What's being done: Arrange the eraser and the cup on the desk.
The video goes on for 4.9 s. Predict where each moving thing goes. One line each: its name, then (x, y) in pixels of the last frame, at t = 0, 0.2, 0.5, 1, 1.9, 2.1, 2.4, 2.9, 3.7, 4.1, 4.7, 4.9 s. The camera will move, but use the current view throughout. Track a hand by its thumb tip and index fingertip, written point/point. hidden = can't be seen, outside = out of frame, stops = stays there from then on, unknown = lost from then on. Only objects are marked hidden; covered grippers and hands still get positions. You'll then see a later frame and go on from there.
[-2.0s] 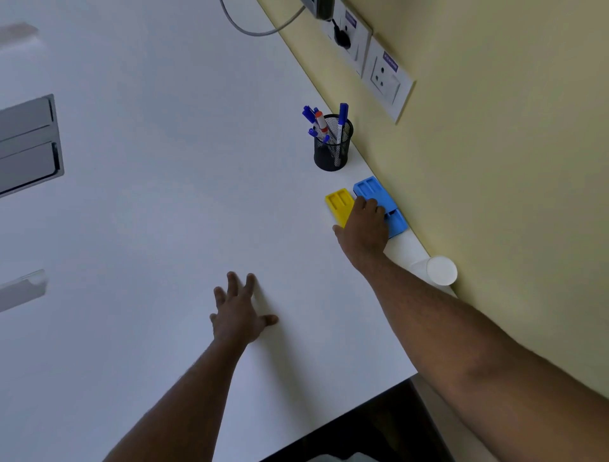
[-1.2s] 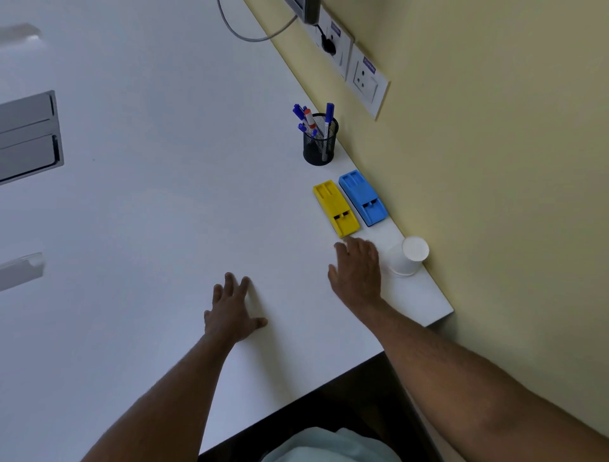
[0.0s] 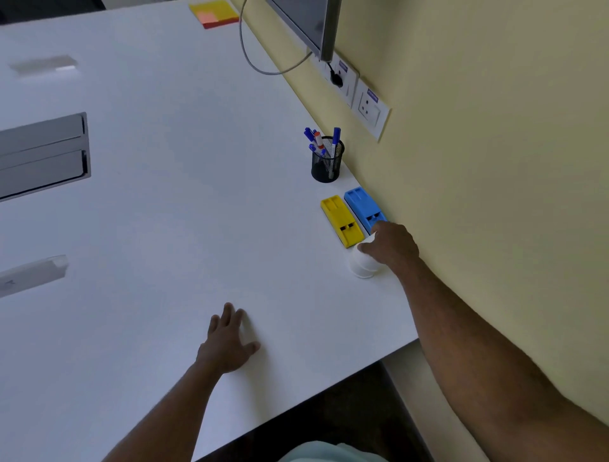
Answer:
white paper cup: hidden hidden hidden hidden hidden (105, 308) (95, 255) (106, 237) (109, 241) stops
white paper cup: (367, 260) (357, 275) (361, 295) (250, 264) (99, 327) (93, 337) (63, 357) (65, 366) (75, 382) outside hidden hidden
left hand: (258, 342)/(239, 307) (258, 342)/(240, 311) (256, 343)/(238, 314) (229, 277)/(227, 276) (114, 323)/(83, 312) (105, 337)/(70, 325) (74, 349)/(38, 352) (73, 360)/(39, 364) (87, 374)/(55, 376) outside unknown
right hand: (359, 245)/(373, 233) (349, 262)/(359, 248) (355, 289)/(359, 277) (245, 252)/(242, 258) (108, 310)/(106, 316) (106, 292)/(108, 300) (98, 252)/(106, 258) (108, 236)/(113, 243) (96, 354)/(97, 358) outside unknown

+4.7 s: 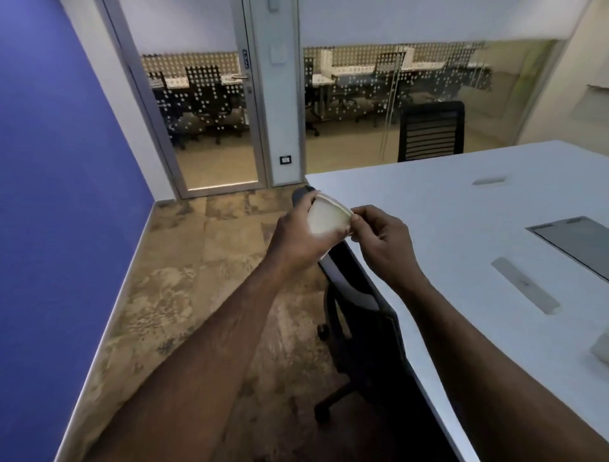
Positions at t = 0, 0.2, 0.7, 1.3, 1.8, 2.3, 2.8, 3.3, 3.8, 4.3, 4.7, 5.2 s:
white paper cup: hidden hidden hidden hidden (232, 151) (277, 142) (316, 135) (361, 142) (414, 162) (463, 186) stops
white paper cup: (325, 217) (244, 212) (167, 213) (184, 168) (224, 149) (268, 138) (306, 127) (351, 129) (394, 141) (420, 164) (420, 163) (432, 135)
left hand: (341, 224)/(313, 190) (250, 217)/(228, 187) (180, 212)/(168, 198) (193, 166)/(182, 162) (230, 149)/(226, 145) (271, 139)/(271, 136) (307, 127)/(312, 125) (347, 128)/(359, 130) (391, 138)/(405, 144) (419, 162)/(424, 166) (419, 161)/(424, 166) (432, 137)/(437, 141)
right hand: (348, 218)/(337, 225) (254, 209)/(246, 218) (185, 209)/(182, 212) (195, 166)/(195, 169) (234, 145)/(234, 149) (278, 136)/(276, 138) (318, 130)/(315, 131) (358, 132)/(357, 134) (407, 148)/(407, 151) (451, 171)/(455, 176) (457, 168)/(463, 171) (440, 127)/(431, 133)

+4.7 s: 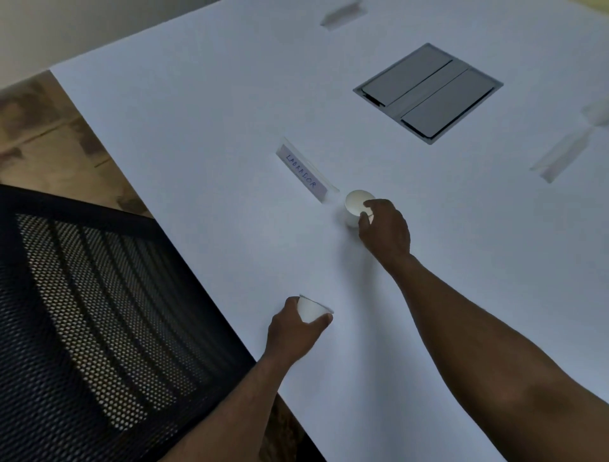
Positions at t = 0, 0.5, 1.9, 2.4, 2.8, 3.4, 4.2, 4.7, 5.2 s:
white paper cup: (312, 311) (293, 282) outside outside outside outside outside outside (306, 4)
left hand: (330, 312)/(303, 301) (315, 282)/(291, 266) outside outside outside outside outside outside (243, 14)/(271, 7)
right hand: (367, 217)/(368, 207) (289, 254)/(313, 287) outside outside outside outside outside outside (299, 6)/(302, 12)

